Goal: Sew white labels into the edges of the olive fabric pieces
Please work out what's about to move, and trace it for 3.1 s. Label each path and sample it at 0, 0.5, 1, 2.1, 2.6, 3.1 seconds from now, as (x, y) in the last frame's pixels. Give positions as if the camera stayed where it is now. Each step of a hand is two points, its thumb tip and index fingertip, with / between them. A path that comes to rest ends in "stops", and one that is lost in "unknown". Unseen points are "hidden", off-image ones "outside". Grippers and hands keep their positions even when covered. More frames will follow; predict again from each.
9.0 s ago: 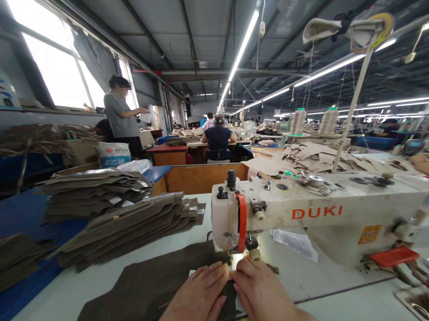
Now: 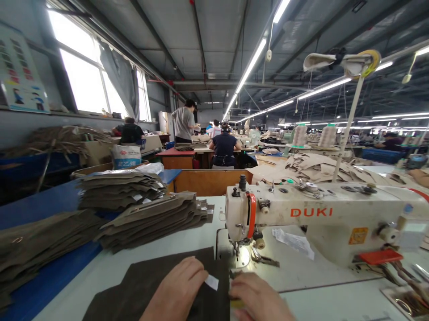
olive fabric piece: (158, 287) (158, 289) (161, 286) (164, 282) (175, 267) (180, 267)
white label: (209, 280) (222, 284) (226, 278) (195, 277) (203, 259) (208, 260)
left hand: (195, 278)/(209, 286) (218, 290)/(221, 298) (218, 283)/(226, 291) (215, 301)/(228, 280) (226, 275)/(235, 258) (231, 281)/(239, 262)
right hand: (230, 311)/(225, 300) (226, 319)/(223, 316) outside/(224, 313) (235, 288)/(230, 285) (239, 272)/(234, 270) (244, 269)/(239, 270)

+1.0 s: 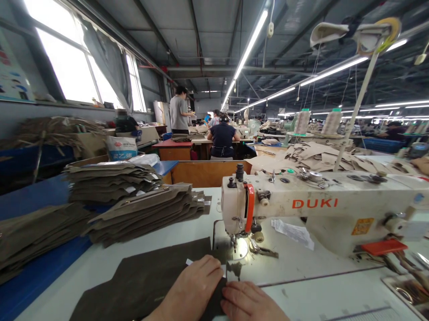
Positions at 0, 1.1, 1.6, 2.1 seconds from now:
olive fabric piece: (153, 281) (156, 277) (168, 261) (174, 261)
white label: (223, 270) (190, 270) (199, 252) (204, 253)
left hand: (214, 276)/(222, 283) (211, 295)/(225, 274) (223, 268)/(232, 250) (227, 273)/(236, 255)
right hand: (221, 315)/(220, 305) (232, 280)/(226, 277) (237, 264)/(231, 262) (241, 261)/(237, 263)

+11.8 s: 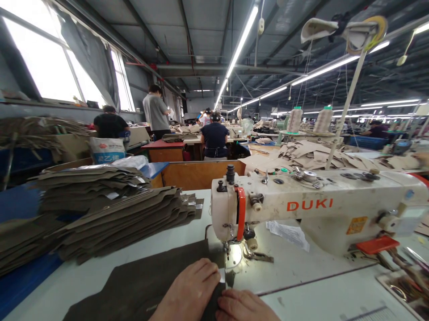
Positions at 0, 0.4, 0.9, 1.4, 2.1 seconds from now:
olive fabric piece: (150, 285) (149, 286) (149, 287) (157, 275) (160, 270)
white label: (221, 275) (222, 276) (221, 276) (225, 260) (227, 258)
left hand: (211, 279)/(221, 283) (211, 280)/(220, 284) (203, 300)/(222, 281) (214, 282)/(226, 263) (217, 281)/(231, 261)

